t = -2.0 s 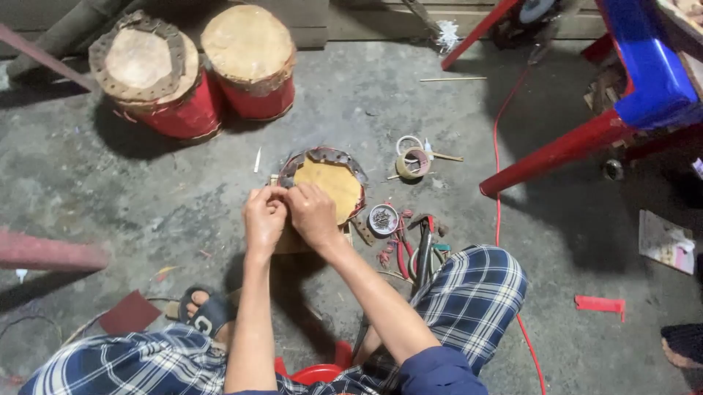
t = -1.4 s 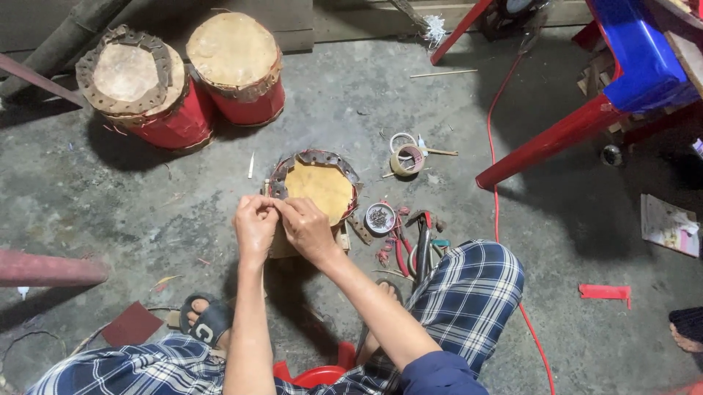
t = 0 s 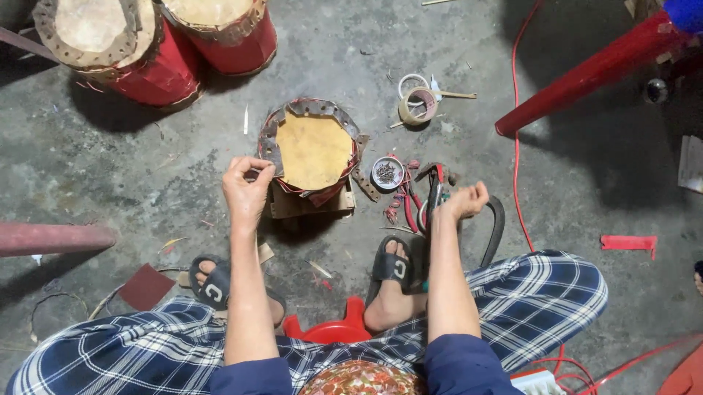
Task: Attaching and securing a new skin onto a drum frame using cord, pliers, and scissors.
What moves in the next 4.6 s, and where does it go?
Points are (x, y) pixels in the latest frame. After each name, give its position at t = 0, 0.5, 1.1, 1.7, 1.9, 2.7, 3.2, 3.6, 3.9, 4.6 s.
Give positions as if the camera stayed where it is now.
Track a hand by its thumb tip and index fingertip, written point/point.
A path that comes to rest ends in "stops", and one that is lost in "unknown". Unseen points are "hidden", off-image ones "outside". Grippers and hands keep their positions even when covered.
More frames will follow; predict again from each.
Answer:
red-handled pliers: (410, 204) (408, 196) (404, 191) (409, 192) (409, 190) (407, 194) (394, 193) (412, 182) (324, 171) (243, 184)
right hand: (470, 187)/(480, 181) (407, 207)/(415, 194) (400, 207)/(413, 200) (409, 199)/(420, 198) (398, 209)/(413, 202) (394, 194)/(401, 200) (390, 183)/(391, 187) (413, 164)/(432, 159) (346, 187)/(352, 148) (300, 203)/(299, 169)

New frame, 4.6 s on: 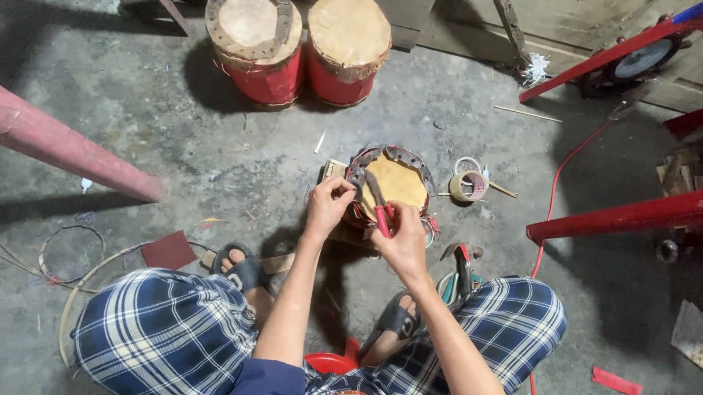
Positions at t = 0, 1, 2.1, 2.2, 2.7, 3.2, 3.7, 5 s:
red-handled pliers: (379, 205) (375, 216) (373, 210) (369, 214) (370, 212) (377, 203) (375, 204) (465, 178)
right hand: (377, 233)/(388, 204) (372, 234)/(388, 204) (366, 227)/(384, 207) (363, 231)/(380, 210) (363, 229)/(381, 209) (367, 221)/(389, 200) (366, 221)/(387, 199) (445, 185)/(466, 177)

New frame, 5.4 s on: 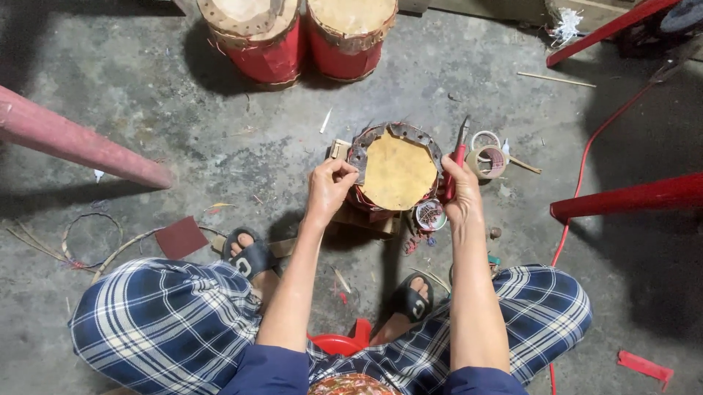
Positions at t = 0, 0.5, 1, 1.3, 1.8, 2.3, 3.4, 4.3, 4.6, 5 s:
red-handled pliers: (458, 154) (460, 156) (461, 158) (463, 158) (466, 160) (467, 160) (461, 234) (447, 237) stops
brown perforated jointed strip: (409, 223) (409, 223) (409, 223) (409, 223) (409, 223) (409, 223) (409, 223) hidden hidden (420, 206)
left hand: (355, 178)/(355, 173) (354, 179)/(355, 173) (356, 178)/(357, 171) (357, 178)/(358, 172) (358, 176)/(358, 171) (359, 175)/(358, 170) (320, 172)/(315, 170) (322, 194)/(319, 188) (333, 201)/(336, 196) (334, 195)/(336, 192)
right hand: (445, 158)/(452, 156) (444, 159)/(451, 161) (443, 159)/(448, 162) (443, 159)/(448, 163) (444, 160)/(448, 165) (442, 160)/(445, 166) (441, 245)/(462, 244) (404, 216)/(415, 205) (406, 215)/(415, 205) (415, 194)/(422, 195)

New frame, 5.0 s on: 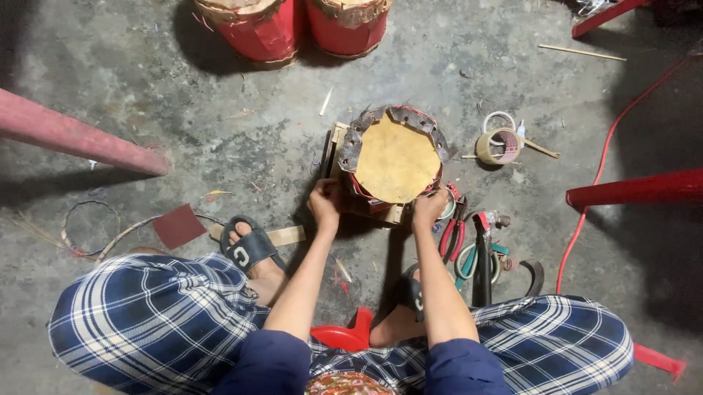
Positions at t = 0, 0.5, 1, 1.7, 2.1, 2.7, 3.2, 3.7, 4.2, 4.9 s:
brown perforated jointed strip: (426, 194) (395, 168) (389, 181) (394, 187) stops
left hand: (334, 184)/(337, 181) (343, 187)/(337, 194) (309, 158)/(311, 156) (344, 154)/(340, 150) (349, 151)/(343, 155) (344, 157)/(332, 148) (352, 156)/(348, 155) (353, 155)/(350, 158) (356, 154)/(350, 151) (352, 154)/(345, 150)
right hand: (421, 181)/(429, 182) (425, 181)/(425, 160) (426, 185)/(420, 146) (443, 157)/(448, 147) stops

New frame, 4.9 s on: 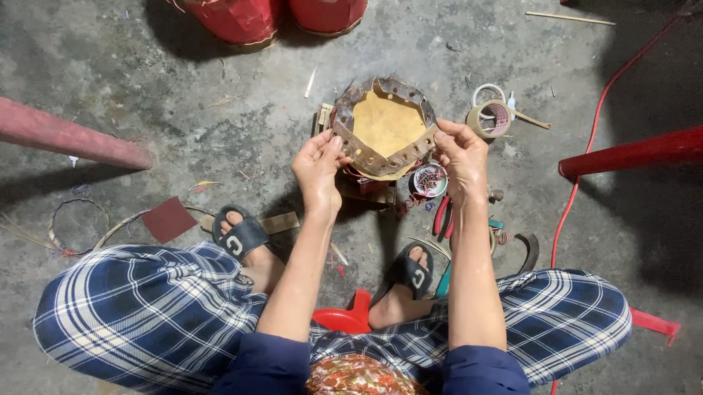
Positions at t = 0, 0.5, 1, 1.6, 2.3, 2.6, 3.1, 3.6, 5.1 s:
thin red cord: (404, 205) (404, 205) (404, 205) (404, 205) (404, 205) (404, 205) (404, 205) (404, 205) (437, 189)
left hand: (338, 137)/(331, 133) (341, 137)/(335, 136) (344, 137)/(338, 132) (337, 137)/(332, 130) (318, 132)/(322, 130) (316, 128)/(320, 127) (299, 130)/(300, 128) (286, 131)/(281, 122) (290, 130)/(285, 119)
right hand: (436, 133)/(442, 122) (434, 134)/(441, 122) (432, 134)/(440, 123) (435, 132)/(441, 123) (436, 130)/(445, 128) (421, 138)/(431, 142) (470, 160)/(472, 161) (438, 198)/(434, 203) (438, 189)/(439, 185)

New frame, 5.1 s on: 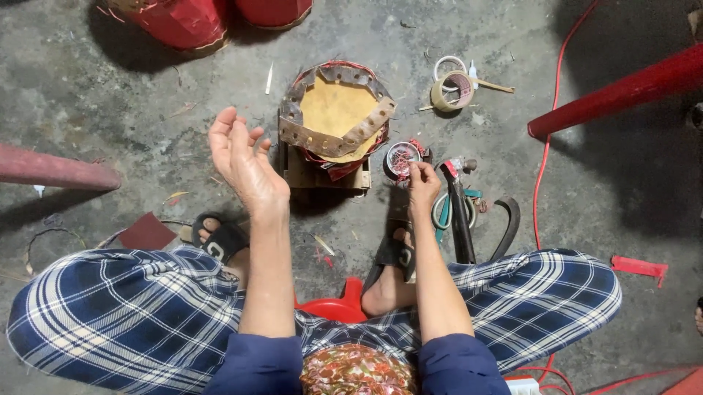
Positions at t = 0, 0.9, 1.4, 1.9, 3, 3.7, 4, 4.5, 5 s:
thin red cord: (411, 167) (436, 160) (414, 159) (393, 148) (445, 189) (513, 168) (486, 165) (497, 194) (418, 191)
left hand: (237, 119)/(230, 109) (432, 167)/(435, 165) (409, 158)/(411, 161) (391, 140)/(395, 150) (444, 185)/(443, 198) (430, 183)/(426, 189) (397, 165)/(390, 177) (479, 207)/(489, 174) (438, 180)/(440, 187)
right hand: (411, 166)/(411, 163) (452, 148)/(456, 146) (681, 199)/outside (606, 227)/(591, 230) (448, 183)/(443, 181) (598, 153)/(591, 167) (605, 161)/(596, 176) (521, 180)/(503, 192) (512, 182)/(501, 195)

